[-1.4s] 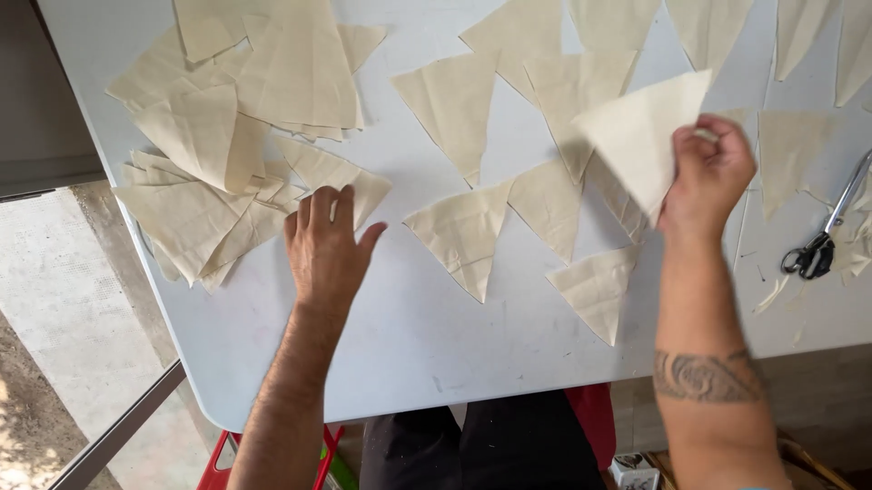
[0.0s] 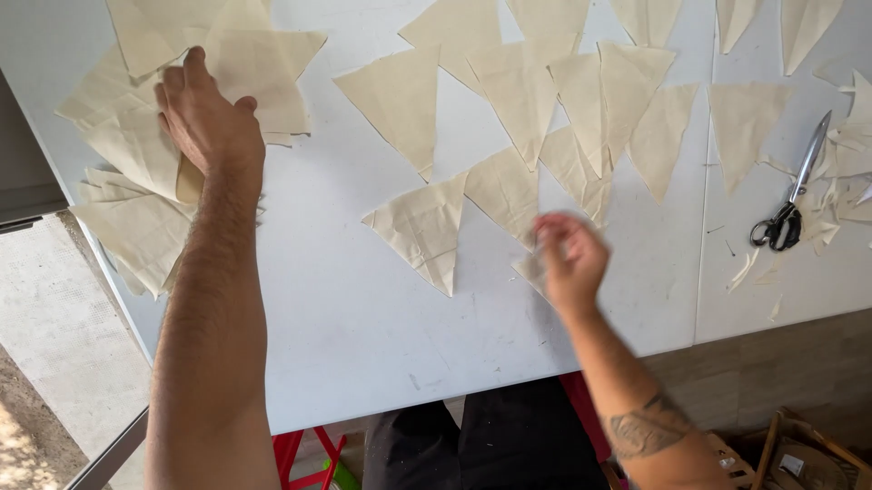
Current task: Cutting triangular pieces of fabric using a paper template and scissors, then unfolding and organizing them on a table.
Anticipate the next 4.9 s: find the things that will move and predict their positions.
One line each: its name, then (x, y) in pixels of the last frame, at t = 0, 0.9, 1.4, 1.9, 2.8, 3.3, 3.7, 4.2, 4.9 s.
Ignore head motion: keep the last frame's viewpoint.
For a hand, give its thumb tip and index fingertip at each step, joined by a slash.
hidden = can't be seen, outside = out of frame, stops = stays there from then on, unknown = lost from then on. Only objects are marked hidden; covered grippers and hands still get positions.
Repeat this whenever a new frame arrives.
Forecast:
cream fabric triangle: (245, 61) (474, 251) (621, 142) (621, 142) (621, 142) (621, 142) (621, 142) (621, 142) hidden
cream fabric triangle: hidden (250, 90) (250, 90) (423, 190) (636, 119) (636, 119) (636, 119) (636, 119) hidden
bunch of cream fabric pieces: (136, 197) (136, 197) (136, 197) (136, 197) (136, 197) (153, 220) (185, 211) (210, 205) (847, 84)
left hand: (247, 111)/(198, 53) (451, 269)/(444, 265) (229, 88)/(175, 36) (387, 208)/(391, 204) (180, 124)/(45, 80) (260, 196)/(173, 162) (224, 239)/(133, 228) (275, 262)/(233, 229) (751, 129)/(722, 63)
right hand: (547, 228)/(542, 223) (492, 238)/(476, 220) (599, 200)/(590, 202) (520, 245)/(523, 206) (563, 245)/(583, 224) (437, 256)/(437, 237) (288, 204)/(258, 112) (243, 269)/(246, 186) (830, 61)/outside

